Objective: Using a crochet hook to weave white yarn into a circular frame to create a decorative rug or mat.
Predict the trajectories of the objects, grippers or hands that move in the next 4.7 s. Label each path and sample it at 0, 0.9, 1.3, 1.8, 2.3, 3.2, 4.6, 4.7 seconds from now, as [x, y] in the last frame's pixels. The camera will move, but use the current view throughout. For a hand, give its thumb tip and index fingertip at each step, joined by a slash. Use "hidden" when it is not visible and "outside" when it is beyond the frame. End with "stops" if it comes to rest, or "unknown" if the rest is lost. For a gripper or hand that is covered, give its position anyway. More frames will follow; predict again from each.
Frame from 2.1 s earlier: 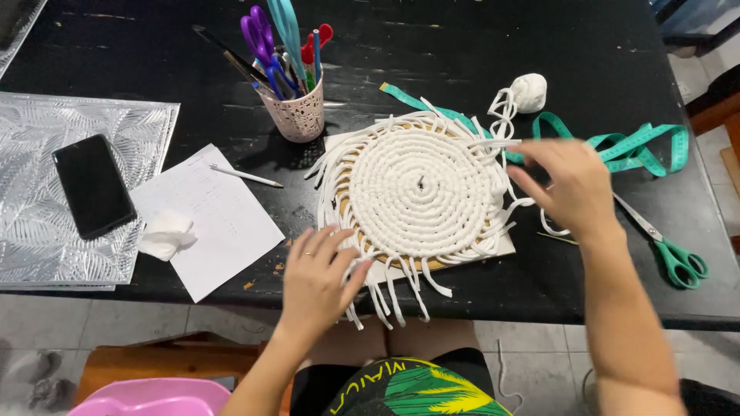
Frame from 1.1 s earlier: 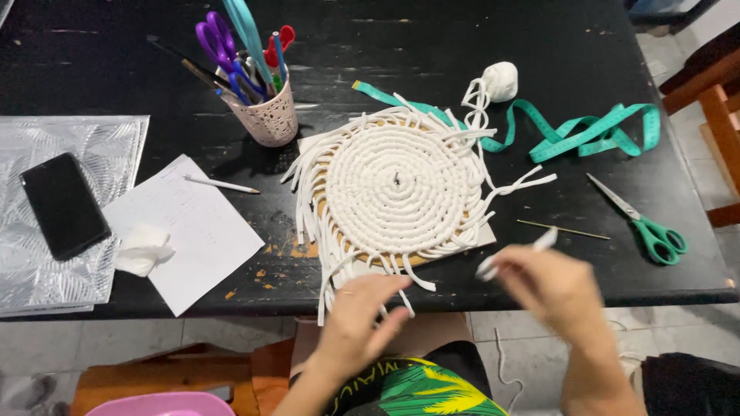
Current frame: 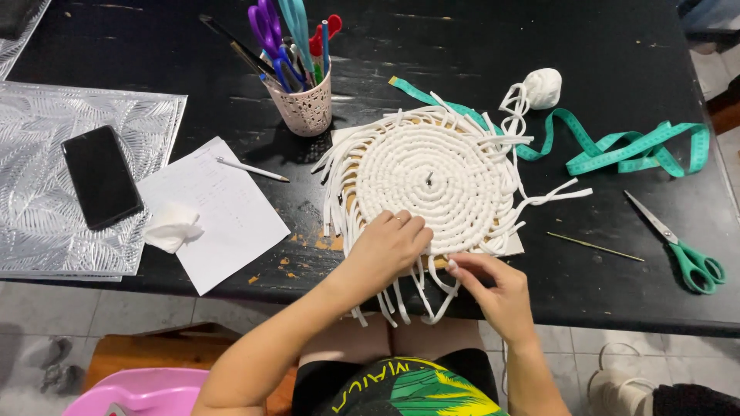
short white yarn strand: [449, 294] [445, 292] [449, 280] [456, 271] [454, 267] [460, 278] stops
left hand: [412, 241]/[416, 244] [414, 253]/[418, 237] [422, 244]/[422, 225] [423, 220]/[427, 213] [429, 232]/[422, 206] [431, 229]/[424, 207] [420, 219]/[427, 214] [421, 220]/[432, 214]
right hand: [455, 271]/[450, 259] [435, 253]/[433, 230] [440, 241]/[437, 226] [443, 222]/[444, 206] [443, 217]/[450, 197] [451, 229]/[453, 183] [442, 207]/[457, 203] [441, 211]/[456, 206]

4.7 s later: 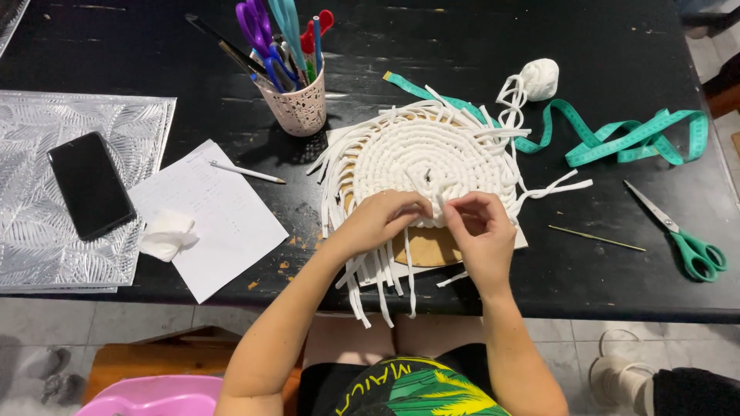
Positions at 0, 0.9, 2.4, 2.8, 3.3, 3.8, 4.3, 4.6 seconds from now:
gold crochet hook: [598, 238] [586, 232] [495, 139] [534, 189] [469, 172] [450, 163] [438, 168] [420, 178]
short white yarn strand: [458, 276] [462, 254] stops
right hand: [441, 208]/[456, 203] [591, 241]/[599, 237] [491, 155]/[508, 99] [495, 192]/[482, 195] [449, 189]/[457, 176] [435, 181]/[442, 168] [425, 185]/[432, 174] [417, 199]/[424, 183]

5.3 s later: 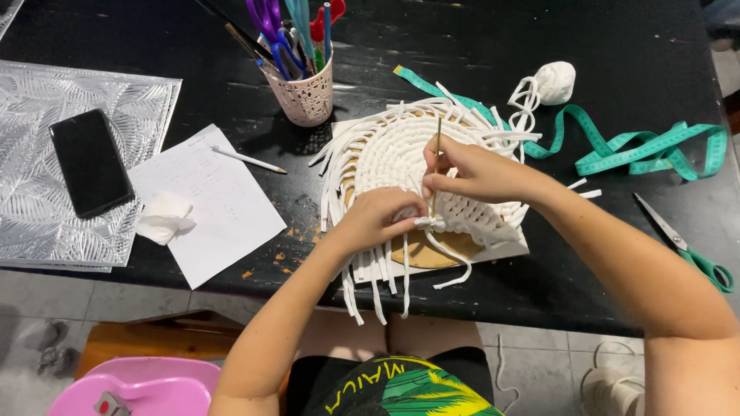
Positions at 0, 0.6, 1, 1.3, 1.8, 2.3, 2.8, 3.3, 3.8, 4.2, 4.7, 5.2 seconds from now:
gold crochet hook: [437, 164] [447, 166] [462, 175] [473, 175] [481, 176] [489, 184] [494, 218] [496, 216] [503, 202] [426, 237] [432, 232] [438, 227]
left hand: [423, 225]/[424, 215] [423, 227]/[423, 215] [423, 225]/[425, 211] [424, 222]/[423, 213] [423, 226]/[430, 211] [424, 225]/[428, 212] [421, 228]/[422, 215] [423, 226]/[420, 212] [421, 229]/[419, 208] [419, 230]/[416, 200] [422, 229]/[416, 199] [423, 227]/[419, 205]
right hand: [426, 183]/[428, 173] [439, 180]/[435, 166] [451, 180]/[455, 170] [461, 181]/[472, 165] [466, 183]/[479, 166] [470, 188]/[488, 178] [489, 213]/[507, 213] [494, 210]/[511, 214] [505, 173]/[491, 173] [430, 214]/[439, 219] [444, 206]/[445, 203] [450, 211]/[443, 213]

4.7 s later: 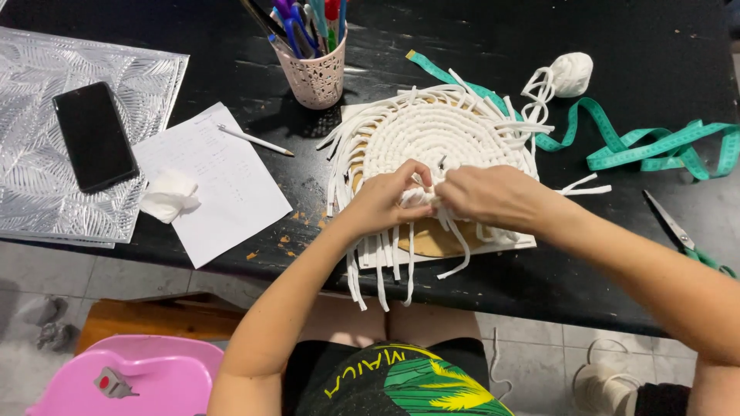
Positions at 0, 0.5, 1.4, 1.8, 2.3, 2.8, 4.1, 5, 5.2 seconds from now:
gold crochet hook: [442, 221] [449, 216] [452, 172] [443, 194] [434, 198] [445, 202] hidden [460, 170] [467, 168]
left hand: [432, 217]/[427, 187] [434, 215]/[430, 193] [433, 211]/[437, 196] [436, 208]/[435, 195] stops
right hand: [455, 195]/[456, 192] [462, 200]/[455, 201] [450, 200]/[456, 192] [450, 194]/[449, 191] [447, 192]/[454, 185] [453, 195]/[449, 192] [448, 228]/[458, 223] [437, 189]/[445, 186] [451, 208]/[458, 202]

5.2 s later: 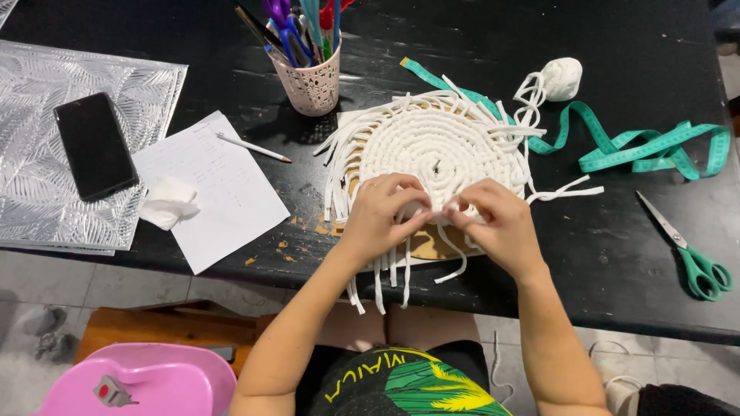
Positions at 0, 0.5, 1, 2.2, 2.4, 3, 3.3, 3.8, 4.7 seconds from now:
gold crochet hook: [462, 172] [479, 166] [500, 159] [451, 151] [454, 157] [463, 159] [474, 160] [478, 165] [493, 176]
right hand: [447, 211]/[453, 205] [481, 215]/[471, 219] [496, 152]/[482, 156] [443, 144]/[431, 148] [448, 146]/[438, 145] [456, 154]/[455, 150] [470, 154]/[471, 146] [476, 157]/[478, 149] [501, 165]/[505, 157]

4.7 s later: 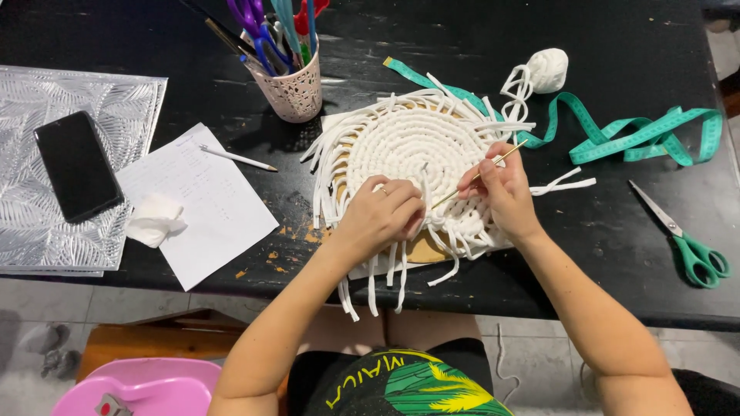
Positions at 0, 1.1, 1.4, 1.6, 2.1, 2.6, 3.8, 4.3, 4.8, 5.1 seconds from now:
gold crochet hook: [479, 174] [501, 159] [450, 198] [447, 201] [443, 209] [452, 207] stops
short white yarn strand: [449, 250] [449, 250] [451, 259] [451, 259] [451, 259] [450, 254] [433, 169] [436, 142] [435, 137] hidden
left hand: [418, 211]/[420, 206] [424, 207]/[417, 210] [425, 204]/[415, 203] [427, 206]/[417, 200] [424, 211]/[415, 202] [429, 209]/[424, 201] [437, 132]/[437, 126] [437, 81]/[433, 85] [437, 71]/[434, 75] [423, 121]/[420, 94]
right hand: [486, 162]/[490, 154] [494, 157]/[484, 151] [424, 220]/[436, 204] [425, 220]/[434, 205] [425, 226]/[431, 212] [428, 225]/[434, 210] [431, 225]/[433, 209] [436, 217]/[429, 212] stops

